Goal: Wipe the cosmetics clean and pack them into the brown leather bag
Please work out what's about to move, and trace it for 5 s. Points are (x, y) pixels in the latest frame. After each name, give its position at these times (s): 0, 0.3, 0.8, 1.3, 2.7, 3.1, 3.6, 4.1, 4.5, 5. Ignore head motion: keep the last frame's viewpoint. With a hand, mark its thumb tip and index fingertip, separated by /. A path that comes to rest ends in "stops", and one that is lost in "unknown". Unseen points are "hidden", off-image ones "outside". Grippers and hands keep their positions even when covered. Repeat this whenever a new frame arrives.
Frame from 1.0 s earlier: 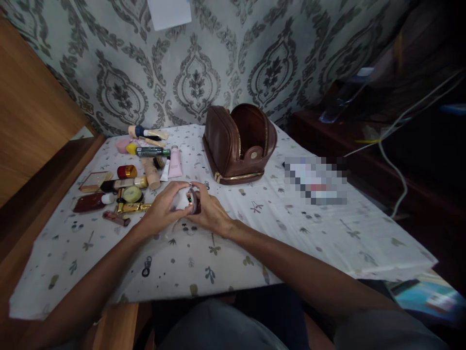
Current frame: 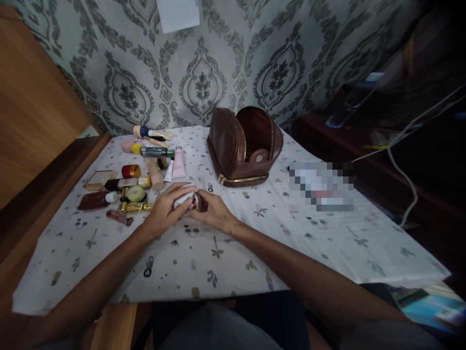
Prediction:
round pink cosmetic jar: (197, 201) (189, 195) (197, 197) (196, 190) (197, 184) (195, 189) (195, 190) (197, 200) (195, 189) (203, 184)
white wipe: (184, 201) (176, 205) (180, 197) (176, 203) (202, 216) (203, 223) (205, 221) (182, 199) (178, 198) (182, 194)
left hand: (191, 199)/(197, 189) (187, 192)/(186, 180) (189, 197)/(190, 179) (186, 194)/(189, 173) (196, 217)/(215, 202) (199, 224)/(217, 215) (199, 221)/(217, 214) (182, 199)/(192, 181) (177, 198)/(188, 179) (174, 201)/(190, 180)
right hand: (185, 212)/(191, 204) (190, 203)/(192, 197) (196, 192)/(199, 193) (199, 187)/(201, 188) (204, 177)/(196, 184) (200, 188)/(193, 188) (201, 187)/(195, 193) (200, 192)/(195, 196) (202, 186)/(197, 181) (211, 175)/(205, 178)

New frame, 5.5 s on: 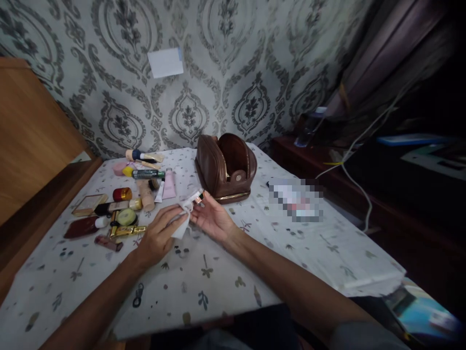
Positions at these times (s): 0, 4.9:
left hand: (174, 227)/(191, 214) (175, 231)/(188, 225)
right hand: (202, 191)/(196, 194) (223, 160)/(219, 158)

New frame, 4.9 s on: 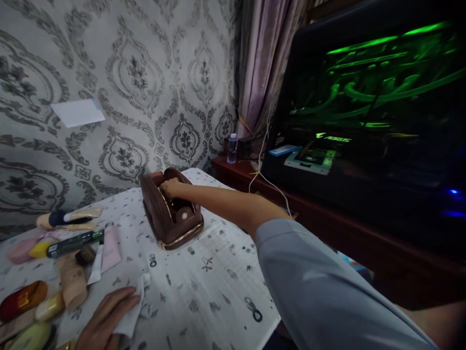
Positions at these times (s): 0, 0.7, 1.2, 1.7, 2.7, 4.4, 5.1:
white wipe: (133, 311) (132, 313) (132, 312) (132, 311) hidden (131, 312) (118, 320)

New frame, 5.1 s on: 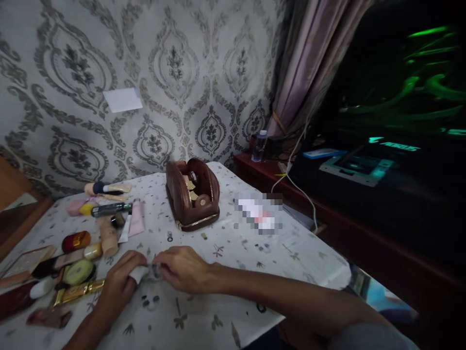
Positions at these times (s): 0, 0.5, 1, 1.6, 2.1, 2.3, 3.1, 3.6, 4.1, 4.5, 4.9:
white wipe: (141, 273) (147, 271) (124, 261) (51, 248) outside (85, 238) (167, 270) (141, 269) (142, 252) (132, 269) (133, 264)
square gold glitter compact: (28, 263) (28, 263) (28, 263) (20, 267) (11, 239) (107, 247) (137, 259) (155, 266) (156, 262) (155, 256) (159, 259)
left hand: (128, 279)/(146, 267) (141, 276)/(150, 265) (121, 265)/(127, 257) (38, 244)/(22, 248) (12, 223)/(16, 232) (103, 232)/(106, 234) (159, 272)/(171, 257) (143, 264)/(146, 245) (158, 279)/(138, 236) (149, 270)/(144, 239) (146, 270)/(143, 242)
right hand: (160, 271)/(150, 266) (156, 261)/(151, 262) (153, 263)/(152, 262) (152, 264)/(152, 264) (151, 265)/(150, 264) (143, 278)/(142, 255) (156, 284)/(159, 283) (148, 274)/(154, 270) (153, 262)/(155, 246) (155, 255)/(165, 245) (151, 260)/(155, 248)

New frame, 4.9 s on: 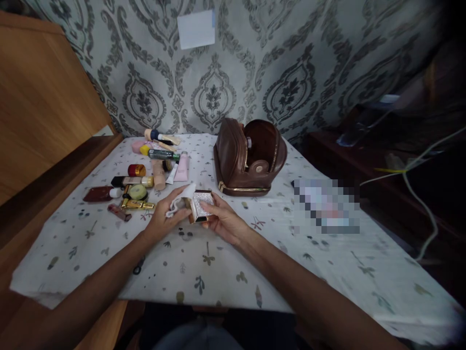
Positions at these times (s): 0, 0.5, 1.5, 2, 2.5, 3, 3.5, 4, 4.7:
white wipe: (180, 200) (181, 202) (180, 197) (179, 207) (179, 211) (188, 189) (207, 197) (206, 212) (210, 200)
square gold glitter compact: (202, 205) (201, 201) (202, 192) (200, 204) (201, 204) (201, 205) (209, 208) (212, 203) (210, 211)
left hand: (191, 209)/(190, 187) (190, 205)/(190, 185) (190, 202)/(186, 184) (190, 207)/(190, 203) (177, 216)/(187, 204) (187, 193)/(190, 196) (198, 198)/(205, 203) (198, 212)/(210, 217) (200, 202)/(210, 204)
right hand: (199, 202)/(200, 196) (204, 191)/(204, 195) (200, 200)/(204, 186) (198, 214)/(212, 203) (204, 222)/(209, 203) (200, 224)/(209, 204) (200, 225)/(210, 204) (203, 224)/(209, 198) (203, 224)/(211, 203)

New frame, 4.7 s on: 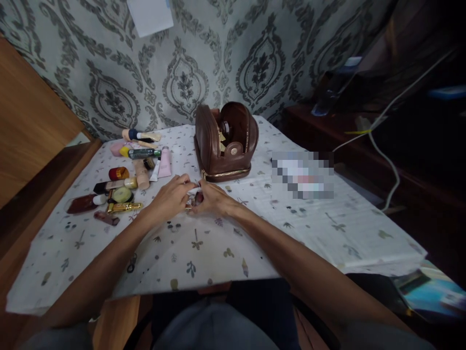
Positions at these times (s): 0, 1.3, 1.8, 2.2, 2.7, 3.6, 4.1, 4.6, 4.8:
white wipe: (193, 191) (165, 211) (188, 209) (194, 195) (188, 191) (169, 188) (163, 192) (157, 188) (160, 179)
square gold glitter compact: (191, 200) (183, 196) (184, 193) (192, 201) (189, 198) (181, 196) (180, 195) (175, 198) (176, 193)
left hand: (183, 194)/(194, 194) (159, 211)/(173, 206) (174, 213)/(193, 208) (182, 201)/(195, 198) (175, 199)/(194, 199) (164, 190)/(179, 186) (164, 197)/(167, 199) (159, 192)/(161, 194) (160, 186)/(163, 190)
right hand: (189, 214)/(195, 194) (188, 213)/(194, 191) (192, 212)/(193, 193) (189, 215)/(193, 190) (187, 214)/(194, 191) (188, 212)/(194, 195) (184, 210)/(193, 193) (178, 190)/(188, 204) (178, 195)/(182, 194)

